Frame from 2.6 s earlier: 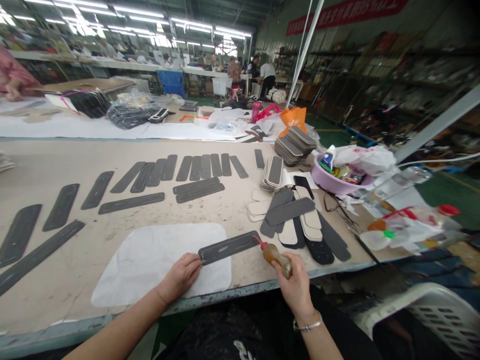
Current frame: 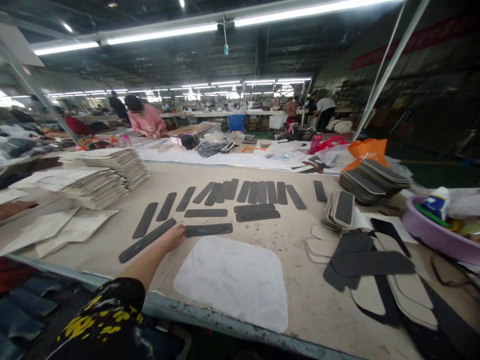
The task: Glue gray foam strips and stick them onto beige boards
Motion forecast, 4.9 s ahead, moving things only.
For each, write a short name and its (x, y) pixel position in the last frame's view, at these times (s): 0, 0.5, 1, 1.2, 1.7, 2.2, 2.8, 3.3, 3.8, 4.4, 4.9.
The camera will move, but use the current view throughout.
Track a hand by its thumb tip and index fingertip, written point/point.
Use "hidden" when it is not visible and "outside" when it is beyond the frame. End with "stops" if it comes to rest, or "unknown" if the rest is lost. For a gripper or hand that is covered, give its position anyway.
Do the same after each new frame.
glue squeeze bottle with red nozzle: hidden hidden outside outside outside outside outside (316, 335) (290, 320) (358, 347) (329, 334)
gray foam strip: (373, 263) (373, 263) (373, 263) (373, 263) (372, 260) (375, 262) (300, 315) (299, 299) stops

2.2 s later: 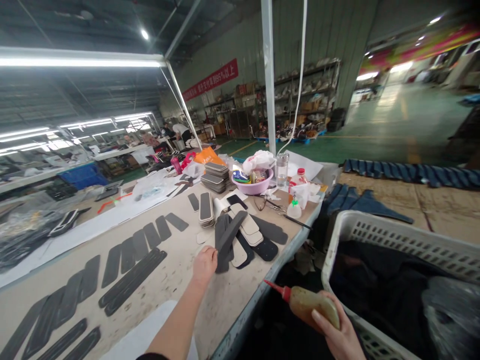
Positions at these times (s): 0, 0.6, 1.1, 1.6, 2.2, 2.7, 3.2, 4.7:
glue squeeze bottle with red nozzle: (310, 306) (294, 311) (195, 357) outside (228, 314) (202, 340) outside (232, 310)
gray foam strip: (229, 233) (203, 338) (194, 327) stops
left hand: (215, 253)/(217, 256) outside outside outside outside outside outside outside
right hand: (316, 315)/(319, 297) (296, 318)/(302, 300) outside/(203, 347) outside (232, 321)/(232, 314) (207, 347)/(207, 339) outside (236, 315)/(235, 306)

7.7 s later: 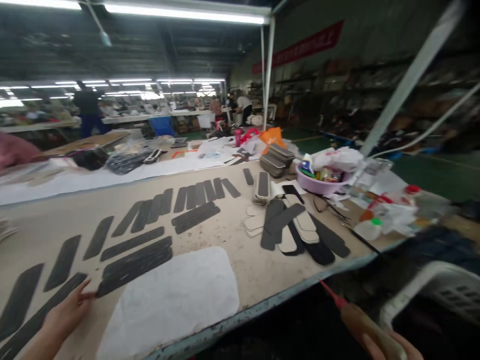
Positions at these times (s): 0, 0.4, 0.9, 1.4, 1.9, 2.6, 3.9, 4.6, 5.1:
glue squeeze bottle with red nozzle: hidden (375, 335) (384, 341) (379, 337) (382, 341) (301, 312) (264, 289) (234, 301) (231, 314)
gray foam strip: (285, 217) (285, 217) (287, 217) (286, 218) (272, 219) (235, 281) (232, 278) stops

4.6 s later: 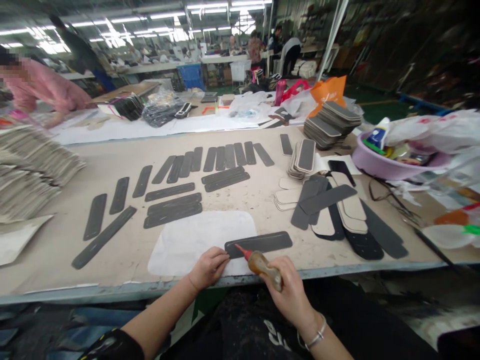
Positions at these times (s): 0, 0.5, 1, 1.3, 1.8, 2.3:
glue squeeze bottle with red nozzle: (263, 267) (258, 276) (307, 272) (281, 270) (311, 267) (318, 262)
right hand: (269, 274)/(269, 269) (264, 284)/(262, 280) (311, 281)/(314, 275) (288, 279)/(287, 274) (316, 274)/(318, 267) (322, 267)/(325, 261)

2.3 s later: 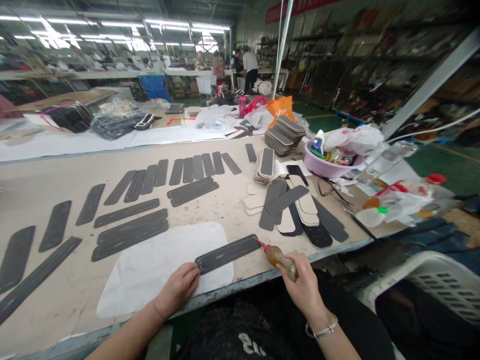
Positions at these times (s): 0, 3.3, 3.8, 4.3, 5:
gray foam strip: (228, 253) (206, 205) stops
gray foam strip: (287, 200) (295, 200) (294, 200) (293, 197) (249, 249)
left hand: (197, 276)/(202, 274) (275, 213)/(273, 216) (266, 212)/(267, 212) (273, 213)/(270, 217) (213, 262)/(215, 264)

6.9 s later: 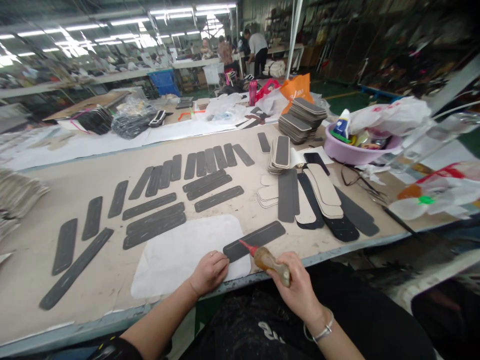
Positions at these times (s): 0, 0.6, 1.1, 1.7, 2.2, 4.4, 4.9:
glue squeeze bottle with red nozzle: (270, 263) (254, 278) (292, 263) (278, 262) (300, 244) hidden hidden
gray foam strip: (254, 241) (251, 241) (252, 240) (252, 241) (251, 241) (142, 253) (142, 252)
left hand: (224, 266)/(229, 265) (224, 267)/(229, 265) (224, 266)/(228, 265) (224, 266)/(229, 266) (225, 265)/(228, 265) (102, 281)/(109, 281) unknown
right hand: (278, 267)/(281, 262) (259, 285)/(258, 281) (295, 268)/(297, 262) (284, 269)/(281, 264) (303, 249)/(305, 243) unknown

